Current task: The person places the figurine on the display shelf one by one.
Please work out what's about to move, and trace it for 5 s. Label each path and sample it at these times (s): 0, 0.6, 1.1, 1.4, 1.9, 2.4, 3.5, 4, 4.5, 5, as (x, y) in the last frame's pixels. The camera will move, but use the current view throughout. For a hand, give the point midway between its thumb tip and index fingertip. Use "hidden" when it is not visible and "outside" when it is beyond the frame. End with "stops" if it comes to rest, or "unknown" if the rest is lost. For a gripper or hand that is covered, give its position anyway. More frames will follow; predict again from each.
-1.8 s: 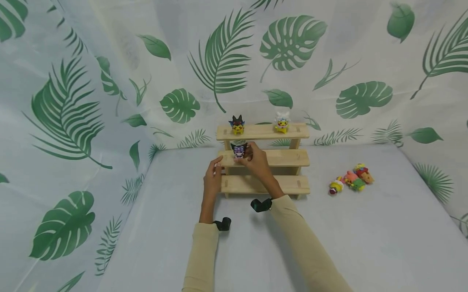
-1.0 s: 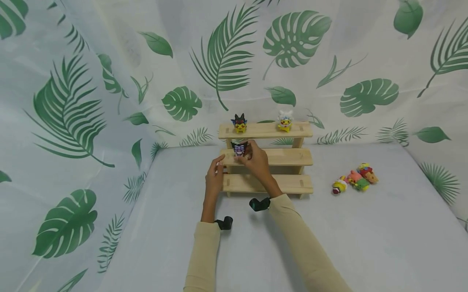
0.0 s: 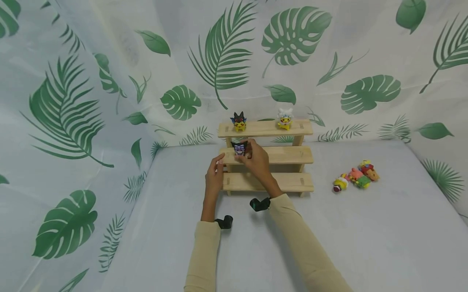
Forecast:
right hand: (246, 149) (247, 151) (248, 151) (248, 152) (249, 153) (249, 149) (333, 167) (360, 182) (348, 181) (351, 181)

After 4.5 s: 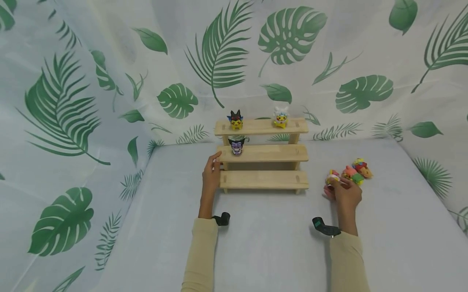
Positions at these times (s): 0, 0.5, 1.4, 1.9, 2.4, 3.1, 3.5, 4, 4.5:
red and white bear figurine: (333, 179) (332, 179) (335, 171) (338, 170) (332, 167) (327, 160) (320, 154) (303, 145) (285, 145)
right hand: (342, 178) (346, 179) (340, 173) (338, 170) (336, 166) (329, 160) (320, 154) (308, 145) (292, 146)

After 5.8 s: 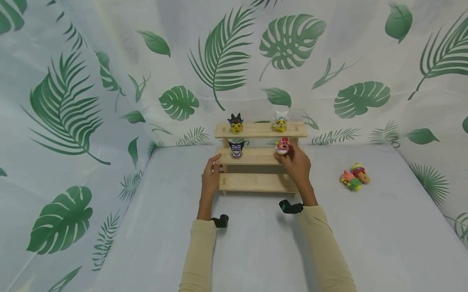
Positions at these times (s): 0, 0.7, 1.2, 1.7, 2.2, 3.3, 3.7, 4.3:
pink and green figurine: (351, 181) (351, 181) (351, 181) (351, 181) (351, 181) (347, 178) (345, 178) (345, 171)
right hand: (288, 150) (287, 150) (286, 149) (287, 149) (316, 152) (355, 178) (352, 176) (357, 167)

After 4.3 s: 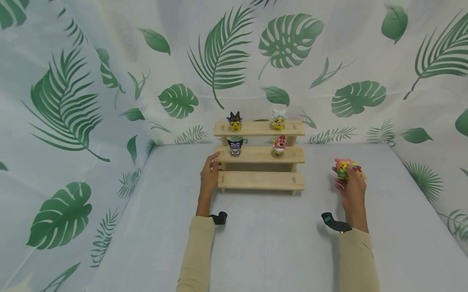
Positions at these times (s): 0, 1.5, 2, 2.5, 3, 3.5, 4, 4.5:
pink and green figurine: (342, 169) (318, 169) (309, 171) (291, 173) (268, 174) (249, 173) (241, 173) (239, 173)
right hand: (353, 165) (319, 170) (311, 171) (294, 175) (273, 177) (255, 175) (247, 175) (244, 174)

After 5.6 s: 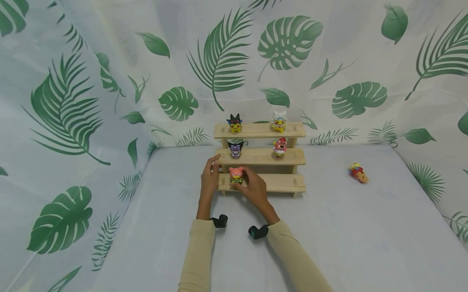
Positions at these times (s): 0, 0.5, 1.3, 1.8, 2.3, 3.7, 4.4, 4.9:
right hand: (243, 177) (243, 176) (243, 177) (243, 178) (244, 179) (246, 179) (293, 178) (364, 169)

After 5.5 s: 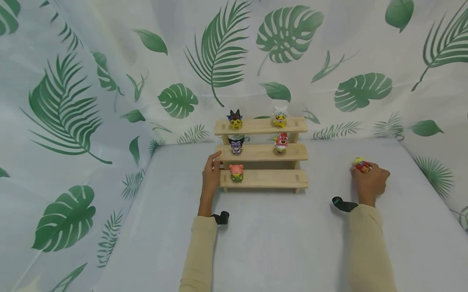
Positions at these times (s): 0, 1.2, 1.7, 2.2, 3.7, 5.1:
green alien figurine in red: (362, 166) (372, 163) (359, 163) (342, 171) (288, 171) (281, 173)
right hand: (370, 167) (375, 159) (360, 161) (341, 168) (292, 171) (289, 175)

